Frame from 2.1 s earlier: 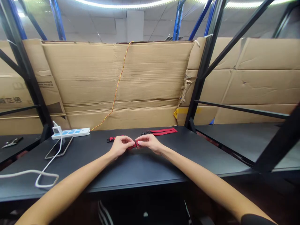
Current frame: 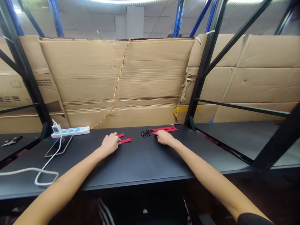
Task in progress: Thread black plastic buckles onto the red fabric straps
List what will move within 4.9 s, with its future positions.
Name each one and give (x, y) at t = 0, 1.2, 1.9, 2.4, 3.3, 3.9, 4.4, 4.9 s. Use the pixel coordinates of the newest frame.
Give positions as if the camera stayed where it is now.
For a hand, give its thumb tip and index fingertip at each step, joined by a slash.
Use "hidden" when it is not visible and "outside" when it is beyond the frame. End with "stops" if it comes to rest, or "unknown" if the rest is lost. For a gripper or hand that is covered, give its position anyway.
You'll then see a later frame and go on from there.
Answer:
red fabric strap: (124, 141) (115, 138) stops
red fabric strap: (165, 131) (133, 151) (131, 150) (132, 147) (134, 142) (133, 141) (134, 143) (134, 144)
black plastic slider buckle: (143, 136) (142, 141) (140, 145) (138, 144) (136, 142) (135, 141) (137, 143) (136, 144)
left hand: (121, 142)/(121, 144) (136, 153)/(135, 153) (133, 148)/(133, 150) (135, 145)/(135, 147) (134, 140)/(135, 141) (135, 141)/(134, 140) (138, 148)/(138, 142) (138, 150)/(138, 142)
right hand: (158, 137)/(155, 137) (143, 143)/(142, 142) (142, 146)/(141, 145) (139, 144)/(138, 145) (137, 141)/(136, 143) (136, 142)/(134, 145) (138, 148)/(139, 149) (138, 147)/(140, 149)

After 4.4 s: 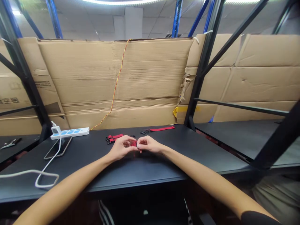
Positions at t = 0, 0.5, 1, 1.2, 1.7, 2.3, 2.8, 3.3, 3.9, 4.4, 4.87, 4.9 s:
red fabric strap: (133, 144) (133, 145) (132, 141) (131, 142) (135, 147) (128, 158) (133, 153) (137, 144) (137, 147) (150, 156) (145, 150) (144, 149)
black plastic slider buckle: (136, 144) (136, 145) (134, 140) (134, 141) (142, 146) (142, 146) (142, 146) (142, 146) (142, 146) (142, 146) (139, 154) (137, 152)
black plastic loop buckle: (133, 136) (133, 136) (133, 136) (133, 136) (133, 136) (130, 145) (129, 145) (131, 147) (133, 145) (148, 167) (139, 157) (137, 154)
left hand: (137, 149)/(137, 143) (138, 151)/(138, 143) (137, 146)/(135, 138) (136, 146)/(135, 138) (131, 147)/(131, 148) (129, 146)/(132, 145) (129, 144)/(131, 144) (131, 144)/(133, 144) (136, 147)/(134, 143) (141, 159)/(142, 156) (137, 151)/(140, 154) (135, 149)/(138, 152)
right hand: (138, 149)/(139, 150) (137, 148)/(139, 150) (138, 142)/(139, 143) (138, 142)/(139, 144) (145, 138)/(146, 140) (136, 151)/(130, 149) (134, 155)/(135, 151) (137, 143)/(137, 146) (136, 147)/(134, 146) (140, 147)/(139, 146) (141, 141)/(141, 144) (141, 141)/(142, 144)

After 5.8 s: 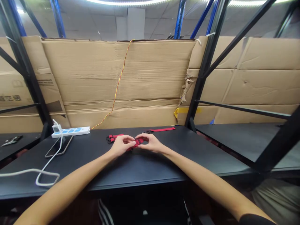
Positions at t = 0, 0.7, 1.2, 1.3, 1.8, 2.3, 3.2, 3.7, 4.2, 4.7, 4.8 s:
red fabric strap: (137, 142) (138, 144) (135, 142) (136, 143) (136, 144) (135, 143) (123, 140) (120, 141) stops
red fabric strap: (163, 129) (163, 129) (163, 129) (163, 129) (163, 129) (163, 129) (162, 132) (141, 142) (133, 145) (121, 157) (130, 153)
black plastic slider buckle: (139, 142) (139, 144) (136, 141) (136, 142) (136, 143) hidden hidden (115, 142) stops
black plastic loop buckle: (130, 150) (129, 149) (129, 149) (129, 149) hidden hidden hidden (111, 144) stops
black plastic slider buckle: (149, 131) (149, 131) (149, 131) (149, 131) (149, 131) (149, 131) (149, 131) (148, 134) (147, 137) (144, 147) (143, 148)
left hand: (137, 143)/(136, 142) (135, 145)/(136, 146) (135, 141)/(133, 142) (136, 142)/(134, 143) (137, 144)/(134, 141) (134, 147)/(135, 142) (121, 142)/(120, 144) (137, 156)/(139, 150) (135, 152)/(129, 155) (130, 154)/(134, 150) (129, 155)/(133, 151)
right hand: (138, 148)/(135, 140) (137, 149)/(135, 145) (139, 142)/(135, 139) (138, 143)/(136, 141) (138, 144)/(135, 144) (141, 141)/(140, 140) (156, 134)/(158, 135) (148, 134)/(145, 132) (149, 139)/(147, 141) (146, 149)/(141, 146) (146, 151)/(141, 148)

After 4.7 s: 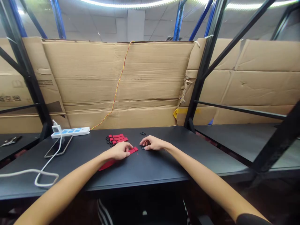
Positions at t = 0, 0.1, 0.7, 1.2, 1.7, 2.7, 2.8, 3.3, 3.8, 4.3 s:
red fabric strap: (121, 157) (129, 153) (132, 152) (131, 149) (131, 149) (134, 143) (134, 143) (133, 144) (132, 143) (138, 146)
black plastic slider buckle: (143, 148) (143, 149) (138, 145) (138, 145) (137, 146) (136, 143) (136, 144) (136, 144) (135, 143) (145, 143)
left hand: (130, 155)/(133, 150) (128, 155)/(132, 152) (134, 156)/(134, 151) (135, 148)/(134, 149) (136, 144)/(136, 143) (136, 144)/(134, 142) (137, 145)/(134, 142) (139, 151)/(137, 144) (136, 148)/(135, 141) (132, 147)/(134, 147)
right hand: (145, 150)/(140, 146) (146, 151)/(141, 148) (140, 147)/(139, 144) (140, 146)/(139, 144) (139, 148)/(138, 145) (138, 145)/(136, 144) (138, 146)/(137, 145) (138, 147)/(137, 145) (139, 144)/(138, 142) (148, 139)/(146, 141)

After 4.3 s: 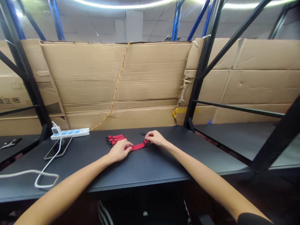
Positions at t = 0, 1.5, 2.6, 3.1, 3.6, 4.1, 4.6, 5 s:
red fabric strap: (138, 146) (132, 152) (136, 148) (136, 150) (136, 144) (138, 145) (138, 145) (135, 142)
black plastic slider buckle: (144, 143) hidden hidden (144, 150) (139, 143) (138, 145) (139, 145) (135, 142)
black plastic loop buckle: (142, 134) (130, 145) (133, 147) (135, 151) hidden hidden hidden hidden
left hand: (132, 148)/(134, 148) (131, 146)/(131, 145) (135, 150)/(138, 146) (122, 137)/(123, 139) (135, 144)/(135, 147) (134, 146)/(133, 151) (136, 147)/(136, 150) (134, 142)/(133, 143)
right hand: (147, 139)/(146, 141) (135, 154)/(131, 151) (137, 148)/(136, 149) (147, 155)/(144, 148) (138, 150)/(135, 143) (137, 150)/(134, 145) (136, 149)/(134, 146) (138, 141)/(135, 140)

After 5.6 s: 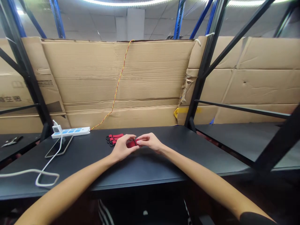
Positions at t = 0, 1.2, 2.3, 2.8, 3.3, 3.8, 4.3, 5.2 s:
red fabric strap: (132, 143) (127, 142) (119, 139) stops
black plastic slider buckle: (135, 142) hidden (113, 141) stops
left hand: (138, 147)/(137, 138) (126, 146)/(125, 148) unknown
right hand: (138, 144)/(136, 142) (142, 139)/(141, 139) unknown

